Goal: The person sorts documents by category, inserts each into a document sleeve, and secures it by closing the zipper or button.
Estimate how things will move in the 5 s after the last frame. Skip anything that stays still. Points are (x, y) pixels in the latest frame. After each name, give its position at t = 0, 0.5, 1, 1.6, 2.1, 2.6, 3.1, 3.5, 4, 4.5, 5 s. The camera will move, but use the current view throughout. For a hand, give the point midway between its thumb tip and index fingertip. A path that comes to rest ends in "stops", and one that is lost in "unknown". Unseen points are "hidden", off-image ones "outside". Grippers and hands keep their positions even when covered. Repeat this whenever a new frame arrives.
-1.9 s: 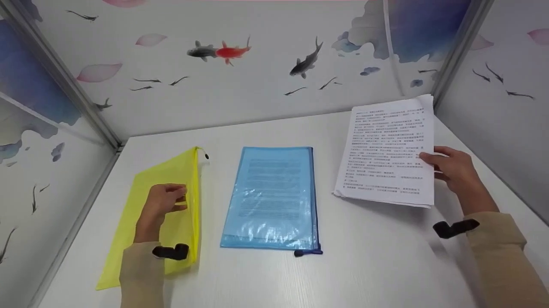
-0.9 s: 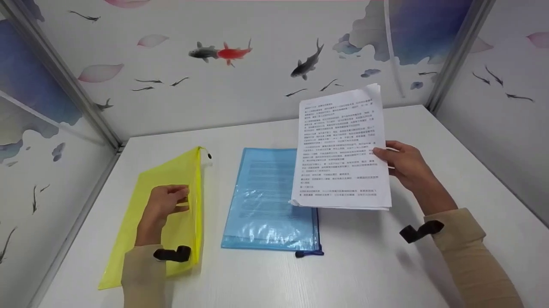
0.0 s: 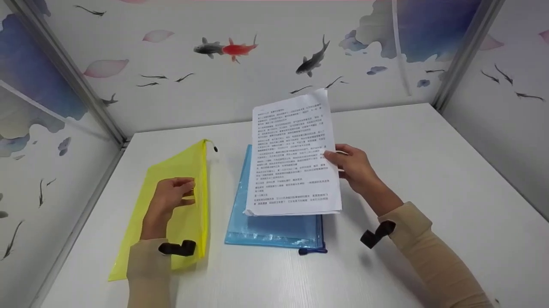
stack of printed white papers: (293, 156) (269, 168) (255, 184) (253, 188) (253, 190) (250, 186) (248, 182) (248, 182) (247, 181) (239, 188) (236, 188)
right hand: (329, 150) (306, 160) (291, 170) (288, 174) (287, 174) (283, 169) (282, 166) (281, 166) (281, 165) (269, 177) (272, 173)

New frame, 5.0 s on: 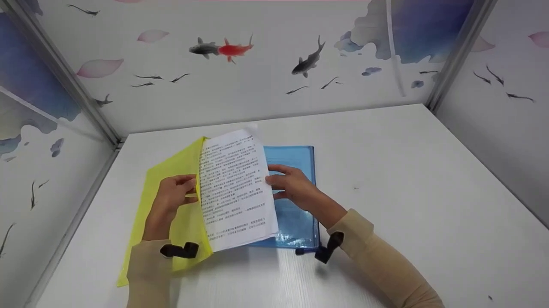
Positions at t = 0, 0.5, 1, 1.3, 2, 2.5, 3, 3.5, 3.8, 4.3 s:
yellow zipper document sleeve: (173, 209) (174, 207) (173, 207) (173, 207) (174, 205) (177, 205) (180, 202) (180, 203) (183, 203) (185, 203)
stack of printed white papers: (232, 188) (230, 188) (229, 186) (228, 186) (220, 186) (211, 189) (209, 191) (206, 193) (204, 194) (202, 196)
right hand: (268, 173) (264, 173) (265, 170) (264, 172) (253, 172) (238, 178) (227, 179) (221, 181) (217, 182) (214, 184)

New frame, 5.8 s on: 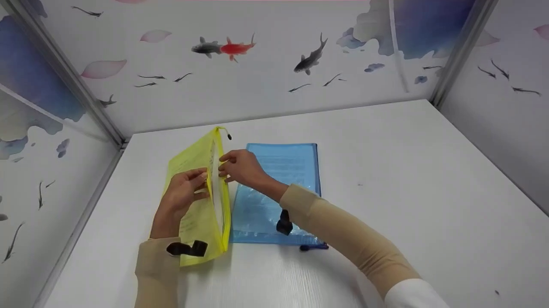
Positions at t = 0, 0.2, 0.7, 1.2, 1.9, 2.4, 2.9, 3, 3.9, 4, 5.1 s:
yellow zipper document sleeve: (190, 201) (190, 201) (192, 201) (193, 199) (195, 203) (194, 204) (194, 202) (195, 202) (196, 200) (197, 199) (203, 191)
left hand: (212, 174) (212, 173) (213, 175) (217, 176) (227, 183) (237, 173) (240, 150) (240, 150) (243, 155) (243, 156) (244, 177)
right hand: (225, 164) (226, 154) (222, 122) (223, 134) (226, 133) (225, 135) (228, 137) (228, 137) (231, 134) (232, 133) (234, 122)

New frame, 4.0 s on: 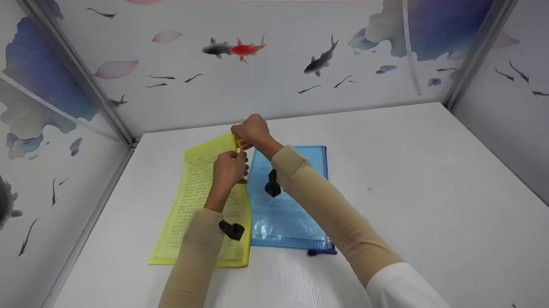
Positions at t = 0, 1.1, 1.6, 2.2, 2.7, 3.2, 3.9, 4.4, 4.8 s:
yellow zipper document sleeve: (205, 200) (212, 192) (216, 187) stops
stack of printed white papers: (205, 200) (212, 192) (216, 187) stops
left hand: (251, 157) (253, 178) (252, 194) (252, 207) (252, 221) (256, 246) (246, 277) (237, 283) (232, 287)
right hand: (241, 134) (243, 123) (248, 119) (251, 120) (251, 119) (253, 118) stops

